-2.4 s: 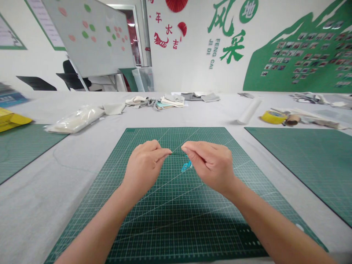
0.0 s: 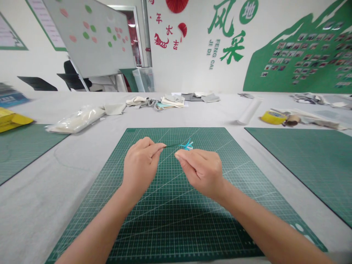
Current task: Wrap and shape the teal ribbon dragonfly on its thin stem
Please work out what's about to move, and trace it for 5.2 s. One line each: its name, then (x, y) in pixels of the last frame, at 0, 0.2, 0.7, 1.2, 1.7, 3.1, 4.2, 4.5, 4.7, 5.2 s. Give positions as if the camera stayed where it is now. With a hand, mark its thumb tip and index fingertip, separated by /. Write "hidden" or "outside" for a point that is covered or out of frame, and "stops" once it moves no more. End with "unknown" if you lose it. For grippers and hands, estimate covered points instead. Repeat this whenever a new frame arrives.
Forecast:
teal ribbon dragonfly on a thin stem: (186, 146) (185, 161) (194, 170) (195, 173) (200, 178) (178, 136) (191, 167) (195, 171) (196, 173) (201, 177)
left hand: (161, 148)/(166, 146) (166, 152)/(170, 151) (171, 157)/(177, 159) (171, 160)/(178, 161) (175, 161)/(182, 163) (153, 142)/(158, 141) (170, 156)/(175, 156) (171, 158)/(177, 160) (172, 160)/(179, 162) (175, 162)/(182, 164)
right hand: (181, 157)/(176, 158) (187, 151)/(181, 153) (191, 143)/(185, 146) (187, 145)/(183, 149) (185, 142)/(183, 146) (171, 163)/(165, 165) (189, 145)/(183, 147) (190, 142)/(185, 144) (190, 142)/(184, 145) (186, 143)/(184, 146)

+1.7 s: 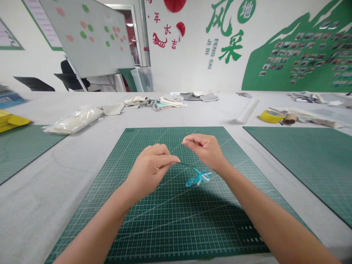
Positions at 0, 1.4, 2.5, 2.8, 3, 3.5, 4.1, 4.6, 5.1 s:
teal ribbon dragonfly on a thin stem: (199, 177) (177, 135) (190, 166) (194, 170) (195, 172) (200, 176) (185, 139) (178, 135) (180, 137)
left hand: (174, 161)/(181, 163) (151, 141)/(156, 141) (169, 155)/(174, 155) (169, 158)/(176, 159) (171, 159)/(178, 161) (173, 162)/(180, 163) (159, 145)/(163, 144) (155, 143)/(158, 142) (154, 143)/(159, 142)
right hand: (184, 142)/(182, 145) (170, 162)/(164, 165) (188, 144)/(182, 146) (189, 142)/(183, 144) (188, 141)/(183, 144) (184, 142)/(182, 146) (173, 155)/(172, 160) (169, 161)/(166, 168) (173, 164)/(167, 169)

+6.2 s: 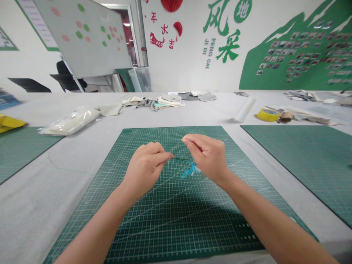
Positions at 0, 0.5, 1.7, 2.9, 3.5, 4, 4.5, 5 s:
teal ribbon dragonfly on a thin stem: (191, 169) (195, 173) (170, 132) (181, 139) (176, 135) (173, 133) (172, 133) (176, 136)
left hand: (168, 157)/(174, 158) (171, 160)/(177, 161) (162, 153)/(163, 146) (171, 159)/(172, 154) (168, 156)/(170, 150) (166, 155)/(168, 148) (167, 154)/(168, 148) (169, 156)/(169, 149)
right hand: (187, 140)/(180, 143) (181, 142)/(181, 147) (173, 153)/(173, 157) (173, 150)/(173, 150) (166, 163)/(162, 153) (168, 159)/(166, 144) (173, 147)/(171, 154) (173, 147)/(168, 153)

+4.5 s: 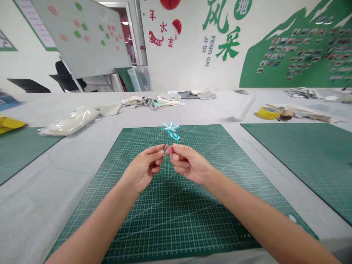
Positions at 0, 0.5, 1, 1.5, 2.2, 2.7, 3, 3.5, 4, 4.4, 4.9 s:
teal ribbon dragonfly on a thin stem: (171, 132) (175, 135) (177, 136) (168, 130) (172, 132) (172, 133) (163, 129) (169, 133) (181, 143) (179, 157) (183, 161)
left hand: (166, 153)/(167, 147) (168, 155)/(168, 149) (169, 156)/(169, 151) (163, 152)/(164, 145) (166, 152)/(166, 146) (166, 154)/(166, 148) (159, 150)/(160, 144) (159, 148)/(160, 144) (159, 151)/(162, 150) (159, 150)/(164, 150) (161, 153)/(169, 153)
right hand: (172, 146)/(170, 153) (172, 147)/(167, 152) (170, 146)/(169, 152) (189, 138)/(189, 142) (174, 148)/(169, 155) (174, 144)/(167, 145) (176, 141)/(173, 145) (174, 158)/(170, 162) (180, 150)/(174, 154) (181, 146)/(177, 150) (183, 141)/(180, 144)

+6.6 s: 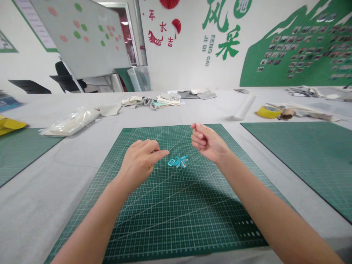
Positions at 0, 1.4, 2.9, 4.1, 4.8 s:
teal ribbon dragonfly on a thin stem: (178, 161) (183, 141) (184, 138) (181, 142) (182, 141)
left hand: (157, 152)/(168, 153) (166, 152)/(167, 146) (174, 153)/(177, 161) (173, 158)/(173, 168) (172, 157)/(172, 162)
right hand: (195, 125)/(191, 129) (194, 151)/(192, 136) (175, 150)/(179, 155) (173, 154)/(176, 158) (175, 153)/(179, 156)

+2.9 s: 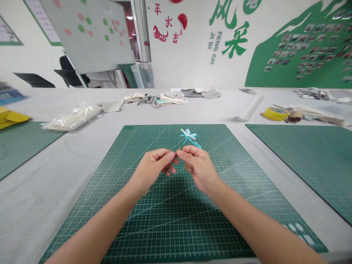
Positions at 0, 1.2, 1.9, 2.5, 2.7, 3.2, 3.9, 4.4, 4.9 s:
left hand: (176, 154)/(179, 162) (175, 159)/(175, 169) (174, 157)/(174, 163) (176, 163)/(175, 167) (176, 163)/(175, 167) (174, 158)/(171, 162) (179, 157)/(178, 165) (175, 154)/(169, 161) (168, 154)/(166, 159)
right hand: (178, 150)/(181, 156) (176, 155)/(179, 159) (177, 154)/(182, 157) (178, 156)/(180, 160) (178, 156)/(181, 160) (177, 157)/(182, 160) (178, 155)/(181, 159) (174, 155)/(173, 158) (175, 165)/(171, 167)

